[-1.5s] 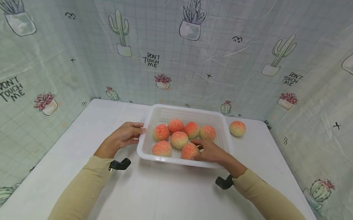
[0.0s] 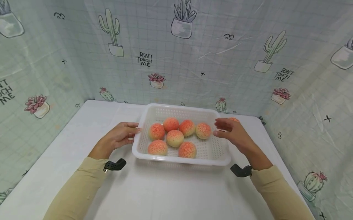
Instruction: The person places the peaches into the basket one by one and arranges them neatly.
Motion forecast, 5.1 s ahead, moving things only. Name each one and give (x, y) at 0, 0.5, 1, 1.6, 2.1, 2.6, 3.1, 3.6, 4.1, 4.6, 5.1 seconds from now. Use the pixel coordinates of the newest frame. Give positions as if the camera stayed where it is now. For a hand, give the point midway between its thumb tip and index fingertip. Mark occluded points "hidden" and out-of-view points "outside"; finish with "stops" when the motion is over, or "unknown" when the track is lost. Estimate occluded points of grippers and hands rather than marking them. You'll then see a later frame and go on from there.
pink and yellow peach: (233, 124) (233, 124) (233, 124) (233, 124) (233, 124) (232, 124) (232, 125) (233, 123) (234, 121) (232, 120) (225, 122)
right hand: (214, 127) (224, 121) (235, 117) (241, 117) (238, 121) (235, 124) (234, 124) (235, 121) (235, 119) (232, 118) (226, 120)

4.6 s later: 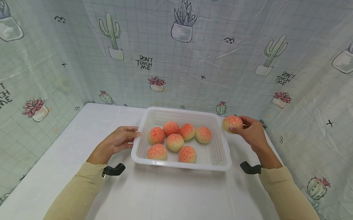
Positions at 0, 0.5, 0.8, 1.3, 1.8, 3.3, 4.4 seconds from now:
pink and yellow peach: (232, 125) (226, 126) (221, 129) (217, 132) (214, 134) (204, 143) (202, 147)
right hand: (233, 122) (226, 124) (221, 128) (216, 131) (212, 133) (202, 141) (200, 149)

